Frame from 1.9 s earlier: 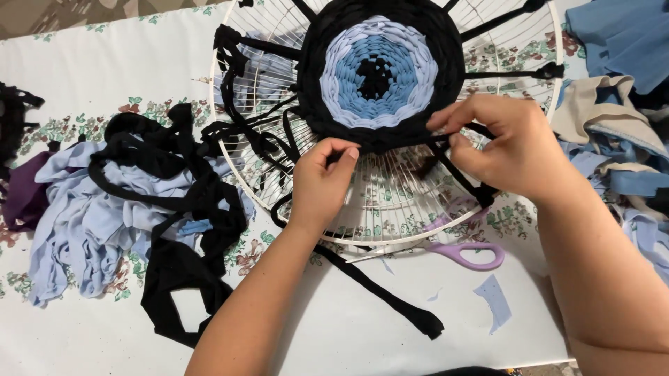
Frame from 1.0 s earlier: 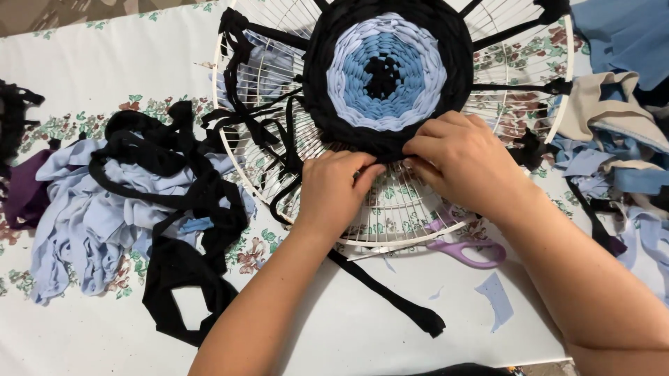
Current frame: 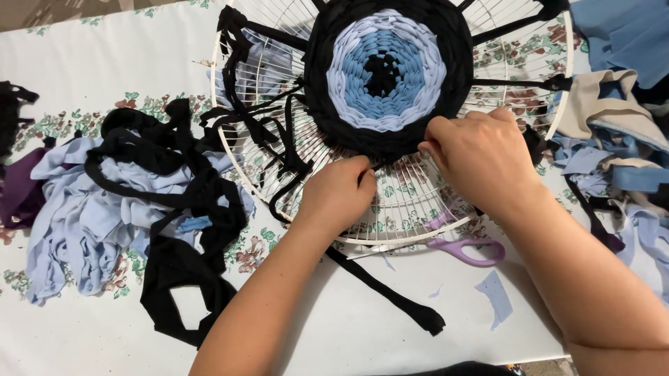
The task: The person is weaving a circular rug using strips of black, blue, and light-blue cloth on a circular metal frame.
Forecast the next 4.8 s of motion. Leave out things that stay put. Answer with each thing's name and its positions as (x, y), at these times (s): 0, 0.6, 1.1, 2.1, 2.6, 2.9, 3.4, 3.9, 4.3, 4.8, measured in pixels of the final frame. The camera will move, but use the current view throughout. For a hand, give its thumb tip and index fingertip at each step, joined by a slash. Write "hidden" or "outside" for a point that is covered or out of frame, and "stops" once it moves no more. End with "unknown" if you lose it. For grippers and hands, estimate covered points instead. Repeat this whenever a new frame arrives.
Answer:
black cloth strip: (391, 160) (392, 168) (384, 169) (397, 171) (392, 155) (392, 159) (391, 160) (400, 158) (396, 150) (373, 190)
left hand: (370, 173)/(366, 176) (397, 189)/(389, 180) (390, 181)/(375, 177) (390, 180)/(388, 170) (384, 165)/(380, 157) (375, 174)/(370, 174) (383, 168)/(388, 165) (382, 169)/(381, 173) (377, 165)/(378, 167) (360, 147)/(347, 156)
right hand: (424, 144)/(444, 145) (397, 161)/(396, 148) (397, 174)/(389, 160) (430, 194)/(443, 189) (417, 144)/(421, 145) (429, 135)/(432, 130) (403, 176)/(414, 185) (421, 109)/(449, 142) (443, 85)/(459, 127) (419, 258)/(414, 241)

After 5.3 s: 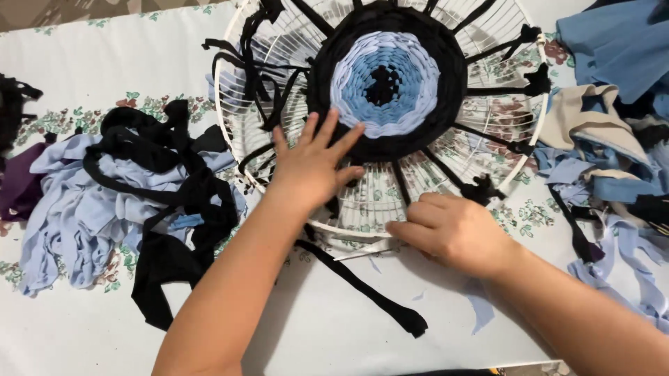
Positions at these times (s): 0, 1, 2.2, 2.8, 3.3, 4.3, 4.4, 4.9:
white circular wire frame with woven rug: (385, 86) (358, 63) (335, 54) stops
purple-handled scissors: (387, 251) (402, 237) (374, 135) (326, 131) (359, 107) (388, 111) (388, 117) (368, 128)
black cloth strip: (348, 177) (331, 152) (299, 126) (306, 137) (285, 124) (301, 122) (306, 121) (317, 142)
left hand: (362, 172)/(362, 125) (343, 162)/(325, 156) (311, 124)/(309, 127) (318, 133)/(318, 132) (294, 119)/(296, 128) (305, 126)/(306, 136) (308, 129)/(310, 136) (328, 142)/(321, 148)
right hand: (411, 245)/(394, 228) (437, 246)/(432, 215) (439, 161)/(453, 130) (388, 149)/(408, 116) (406, 133)/(438, 119) (443, 140)/(462, 110) (450, 147)/(469, 117) (430, 155)/(441, 121)

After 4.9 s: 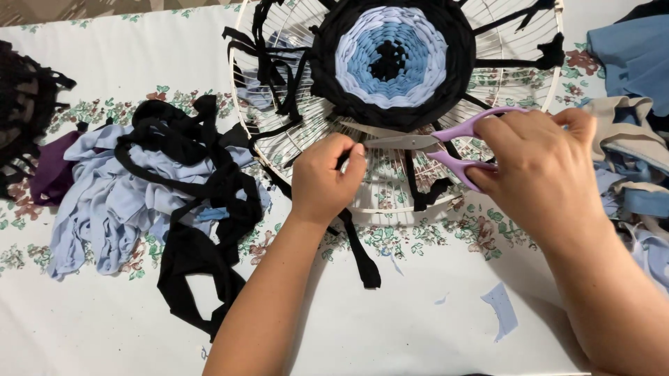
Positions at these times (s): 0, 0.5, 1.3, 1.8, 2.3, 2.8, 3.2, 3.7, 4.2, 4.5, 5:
white circular wire frame with woven rug: (392, 62) (392, 62) (392, 62) (392, 62) (392, 62) (392, 62) (392, 62) (392, 62) (392, 62) (392, 62) (435, 72)
purple-handled scissors: (424, 141) (394, 143) (436, 135) (424, 130) (406, 121) (373, 118) (368, 123) (387, 115) (446, 255) (432, 233) (453, 263)
black cloth strip: (349, 148) (351, 150) (342, 126) (334, 128) (334, 124) (332, 122) (333, 122) hidden hidden hidden hidden
left hand: (360, 149)/(352, 155) (360, 149)/(351, 161) (342, 131)/(336, 123) (329, 123)/(328, 117) (331, 127)/(329, 128) (333, 126)/(331, 128) (332, 130)/(332, 133) (302, 112)/(300, 113) (245, 115)/(228, 114) (335, 114)/(335, 107) (347, 110)/(348, 91)
right hand: (463, 167)/(478, 133) (432, 165)/(446, 140) (459, 157)/(487, 146) (453, 143)/(483, 127) (436, 129)/(469, 107) (406, 116)/(421, 101) (405, 128)/(416, 106) (416, 138)/(448, 120) (485, 266)/(477, 227) (472, 256)/(462, 220) (471, 175)/(473, 161)

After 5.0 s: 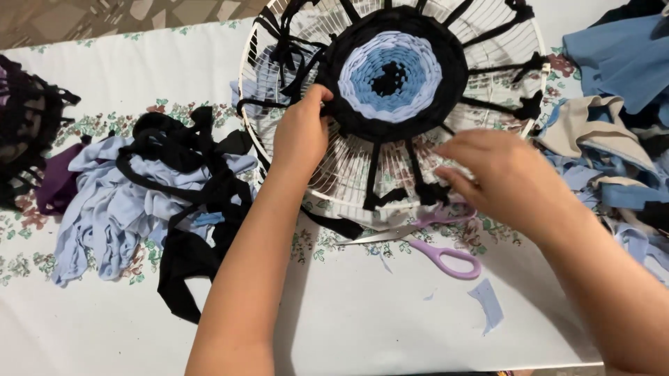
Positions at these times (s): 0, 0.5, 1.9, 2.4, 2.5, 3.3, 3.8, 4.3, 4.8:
white circular wire frame with woven rug: (391, 79) (397, 97) (357, 93) stops
knotted black cloth strip: (373, 180) (373, 180) (365, 199) (368, 201) (368, 203) (367, 208) (368, 208) (367, 207) (356, 202)
left hand: (327, 117)/(327, 100) (339, 145)/(334, 140) (372, 192)/(386, 176) (376, 196)/(385, 187) (376, 196)/(383, 186) (374, 236)/(366, 231) (378, 205)/(369, 218) (380, 212)/(369, 222) (353, 169)/(356, 187)
right hand: (437, 173)/(439, 160) (412, 220)/(405, 213) (399, 219)/(381, 218) (398, 230)/(384, 223) (398, 233)/(386, 226) (391, 237)/(381, 224) (390, 235)/(385, 225) (389, 219)/(387, 212) (387, 221)/(372, 212)

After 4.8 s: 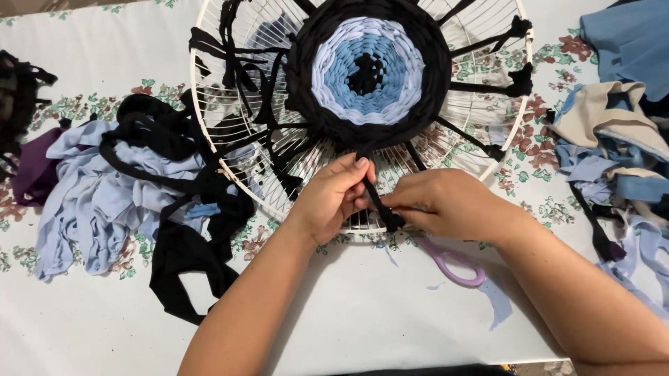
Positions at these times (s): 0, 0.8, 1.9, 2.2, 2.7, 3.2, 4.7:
knotted black cloth strip: (378, 201) (391, 198) (398, 199) (392, 197) (393, 197) (395, 197) (387, 193)
left hand: (363, 160)/(367, 179) (389, 221)/(402, 181) (391, 228)/(379, 223) (399, 220)/(385, 219) (391, 206)/(376, 212) (391, 211)/(377, 216) (377, 171)/(376, 167)
right hand: (401, 216)/(384, 206) (405, 217)/(406, 208) (405, 201)/(411, 198) (398, 207)/(400, 199) (400, 202)/(408, 201) (404, 212)/(407, 210) (399, 204)/(395, 198)

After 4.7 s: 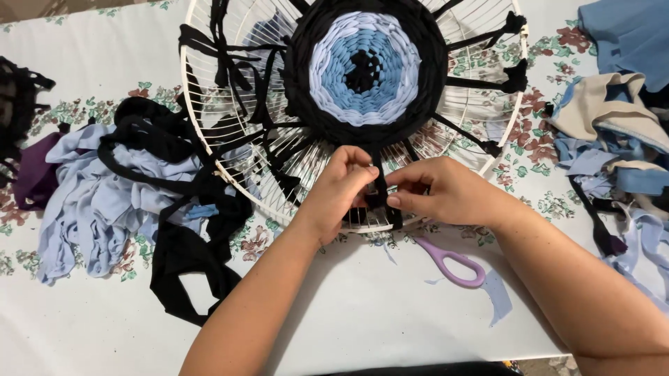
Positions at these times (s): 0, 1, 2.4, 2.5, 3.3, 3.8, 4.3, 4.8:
purple-handled scissors: (422, 242) (422, 242) (422, 242) (422, 242) (431, 240) (427, 243) (465, 218) (436, 214)
knotted black cloth strip: (382, 192) (391, 200) (395, 188) (398, 201) (394, 217) (347, 182) (339, 172) (346, 182)
left hand: (371, 170)/(370, 166) (380, 209)/(396, 202) (391, 200)/(386, 198) (386, 210)/(381, 212) (389, 223)/(396, 216) (333, 175)/(358, 166) (324, 168)/(346, 150) (336, 180)/(370, 170)
right hand: (393, 203)/(390, 196) (396, 182)/(405, 187) (417, 189)/(399, 186) (410, 207)/(399, 200) (472, 248)/(463, 200) (466, 256)/(454, 230) (521, 275)/(484, 237) (509, 264)/(461, 242)

